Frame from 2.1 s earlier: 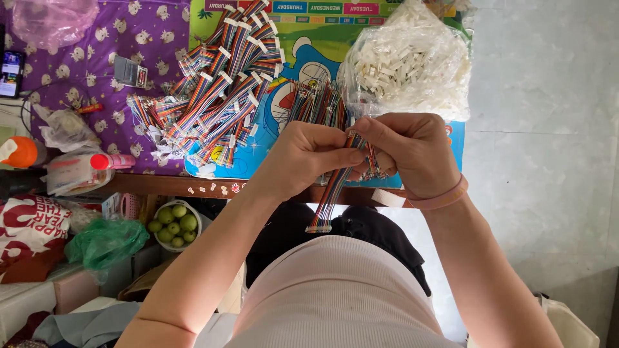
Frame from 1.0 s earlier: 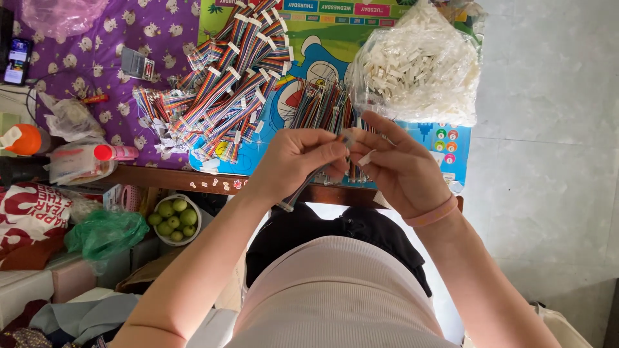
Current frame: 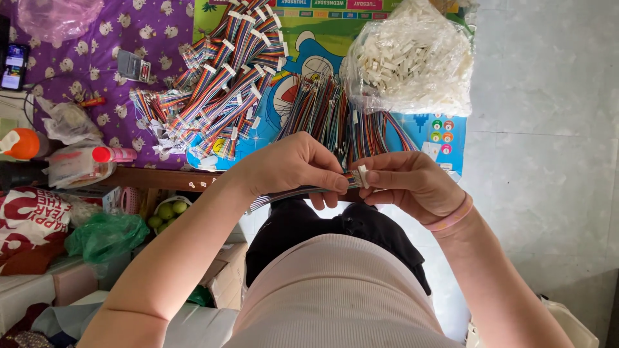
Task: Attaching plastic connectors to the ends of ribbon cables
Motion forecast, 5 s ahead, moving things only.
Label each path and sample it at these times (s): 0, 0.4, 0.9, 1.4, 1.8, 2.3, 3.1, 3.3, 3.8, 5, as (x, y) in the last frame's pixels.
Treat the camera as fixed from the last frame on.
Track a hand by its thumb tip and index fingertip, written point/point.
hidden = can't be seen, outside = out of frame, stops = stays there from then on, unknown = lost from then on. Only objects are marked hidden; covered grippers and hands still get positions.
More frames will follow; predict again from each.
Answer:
rainbow ribbon cable: (302, 190) (300, 190) (300, 186) (301, 183) (301, 182) (300, 186) (301, 183) (302, 181) (341, 169) (309, 186)
white plastic connector: (364, 176) (361, 180) (361, 179) (363, 175) (361, 175) (359, 172) (358, 169) (359, 172) (354, 165) (364, 170)
left hand: (351, 189)/(349, 193) (350, 191)/(348, 193) (348, 188)/(349, 190) (350, 185)/(352, 186) (350, 185)/(353, 186) (349, 182)/(351, 185) (347, 180)/(346, 184) (347, 177)/(347, 182) (342, 171)/(342, 185) (345, 157)/(347, 173)
right hand: (371, 180)/(359, 168) (371, 184)/(358, 171) (370, 183)/(359, 171) (369, 177)/(358, 167) (370, 180)/(358, 169) (368, 175)/(358, 171) (365, 171)/(358, 165) (364, 176)/(358, 165) (357, 171)/(354, 162) (366, 173)/(359, 168)

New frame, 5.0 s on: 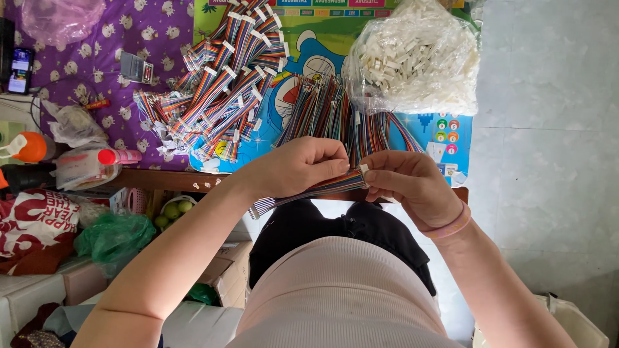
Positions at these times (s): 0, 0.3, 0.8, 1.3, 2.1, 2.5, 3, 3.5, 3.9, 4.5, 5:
rainbow ribbon cable: (309, 191) (318, 189) (340, 177) (353, 172) (335, 160) (342, 165) (336, 161) (330, 162) hidden hidden hidden
white plastic connector: (366, 175) (359, 177) (361, 172) (368, 169) (364, 162) (363, 166) (356, 160) (348, 160) hidden hidden hidden
left hand: (346, 163)/(348, 179) (340, 166)/(338, 182) (345, 156)/(331, 169) (357, 168)/(348, 179) (352, 167)/(339, 175) (354, 166)/(349, 176) (344, 166)/(335, 173) (339, 170)/(336, 174) (267, 86)/(256, 69) (342, 130)/(353, 120) (307, 82)/(310, 69)
right hand: (368, 178)/(361, 172) (362, 180)/(356, 175) (362, 174)/(358, 172) (369, 172)/(366, 168) (364, 166)/(361, 163) (363, 167)/(361, 165) (357, 162)/(355, 158) (348, 163)/(346, 159) (388, 78)/(399, 59) (401, 74)/(396, 74) (425, 27)/(421, 40)

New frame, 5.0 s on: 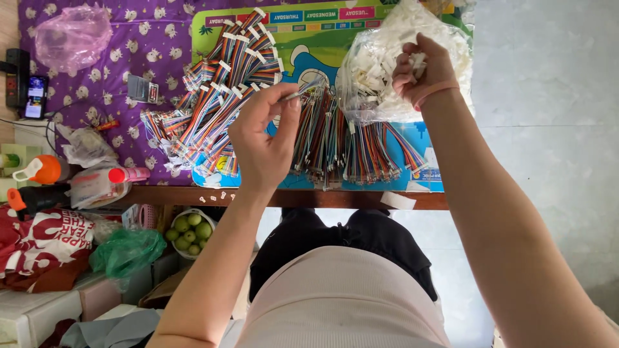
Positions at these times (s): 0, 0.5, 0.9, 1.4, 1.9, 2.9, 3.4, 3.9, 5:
rainbow ribbon cable: (302, 90) (316, 85) (338, 92) (329, 95) (314, 123) (334, 185) (333, 187) (320, 180) (324, 189)
handful of white plastic connectors: (417, 64) (370, 153) (380, 159) (375, 165) (371, 172) (380, 156) (378, 158) (377, 159) (385, 185)
left hand: (293, 102)/(296, 88) (338, 121)/(343, 106) (343, 138)/(346, 110) (350, 151)/(361, 135) (336, 130)/(342, 131) (364, 157)/(355, 171) (376, 156)/(369, 164) (354, 152)/(360, 156) (355, 188)/(359, 185)
right hand: (416, 36)/(412, 49) (347, 122)/(338, 143) (358, 134)/(351, 144) (347, 159)/(346, 167) (348, 168)/(347, 178) (349, 124)/(344, 135) (353, 122)/(354, 132) (384, 138)/(345, 125) (361, 172)/(352, 167)

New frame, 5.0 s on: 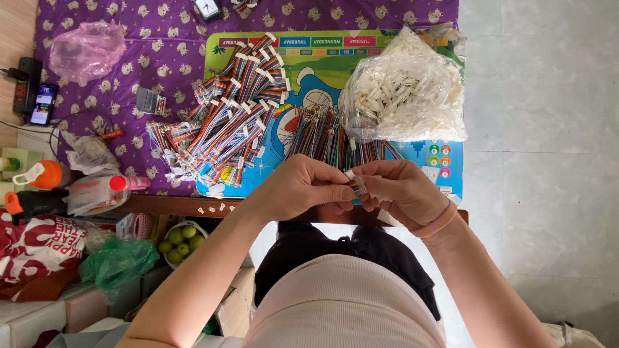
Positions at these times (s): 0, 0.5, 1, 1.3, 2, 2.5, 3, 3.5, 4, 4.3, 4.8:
rainbow ribbon cable: (324, 196) (307, 209) (306, 208) (302, 206) (304, 198) (299, 202) (346, 190) (339, 179) (334, 180) (332, 176) (311, 181)
white plastic connector: (352, 177) (363, 187) (359, 190) (356, 192) (353, 181) (350, 182) (357, 186) (355, 175) (349, 180) (358, 174) (357, 179)
handful of white plastic connectors: (381, 195) (390, 200) (394, 202) (392, 201) (386, 178) (386, 181) (387, 187) (384, 179) (377, 183) (385, 195) (384, 202)
left hand: (354, 195)/(357, 193) (351, 200)/(354, 199) (350, 201)/(350, 203) (347, 203)/(347, 202) (341, 191)/(340, 196) (344, 193)/(348, 202) (341, 190)/(337, 209) (339, 186)/(337, 201) (339, 184)/(336, 198) (348, 174)/(348, 170) (339, 183)/(329, 187)
right hand: (359, 182)/(351, 178) (371, 189)/(364, 181) (371, 189)/(363, 184) (367, 190)/(359, 182) (354, 182)/(352, 175) (355, 187)/(354, 181) (358, 193)/(357, 188) (356, 182)/(356, 180) (348, 186)/(347, 183) (360, 177)/(359, 174) (359, 181)/(358, 179)

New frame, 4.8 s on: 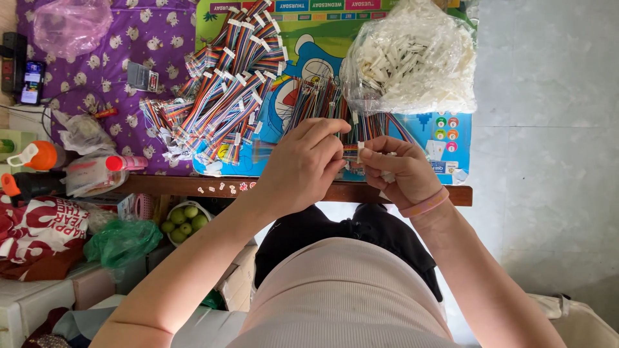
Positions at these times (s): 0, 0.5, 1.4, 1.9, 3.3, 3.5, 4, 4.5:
rainbow ribbon cable: (309, 154) (281, 113) (221, 100) stops
rainbow ribbon cable: (404, 130) (404, 130) (362, 128) (357, 106) (326, 129) (325, 133) (338, 115) (327, 145)
white plastic connector: (361, 151) (298, 99) (221, 62) stops
handful of white plastic connectors: (388, 177) (389, 179) (392, 183) hidden (402, 152) (403, 157) (395, 150) (385, 156)
left hand: (340, 158)/(330, 162) (292, 119)/(294, 110) (361, 154)/(367, 151) (378, 157)/(394, 155) (365, 138)/(363, 144) (368, 145)/(363, 154) (356, 131)/(360, 134) (362, 160)/(368, 161)
right hand: (362, 156)/(361, 153) (419, 117)/(414, 134) (366, 158)/(363, 171) (370, 175)/(368, 184) (378, 108)/(360, 117) (376, 113)/(354, 121) (394, 101)/(365, 102) (371, 138)/(359, 125)

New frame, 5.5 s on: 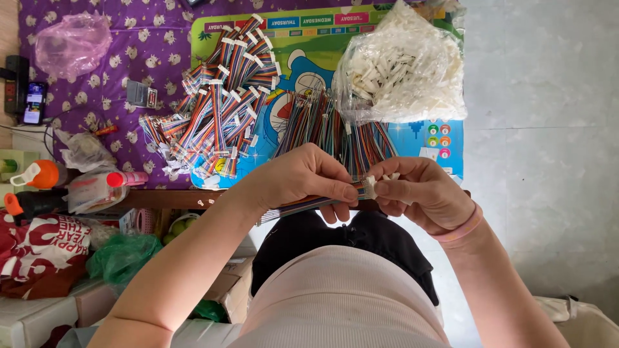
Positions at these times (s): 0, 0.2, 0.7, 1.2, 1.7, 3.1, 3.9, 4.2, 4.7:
rainbow ribbon cable: (308, 204) (303, 207) (302, 207) (344, 192) (348, 180) (335, 170) (211, 99) stops
white plastic connector: (371, 187) (367, 190) (362, 189) (357, 189) (358, 177) (350, 167) (238, 72) stops
handful of white plastic connectors: (391, 179) (388, 181) (388, 182) (384, 184) (382, 179) (378, 188) (382, 173) hidden hidden
left hand: (358, 201)/(359, 203) (354, 204)/(356, 203) (351, 200)/(354, 202) (351, 198)/(351, 204) (349, 182)/(345, 198) (341, 173)/(335, 176) (261, 104)/(255, 92) (338, 164)/(335, 171) (310, 136)/(317, 145)
right hand: (377, 190)/(371, 179) (376, 192)/(369, 182) (370, 190)/(364, 186) (359, 193)/(357, 189) (357, 180)/(356, 178) (356, 170)/(350, 170) (355, 171)/(371, 171) (345, 172)/(354, 174) (358, 128)/(359, 133)

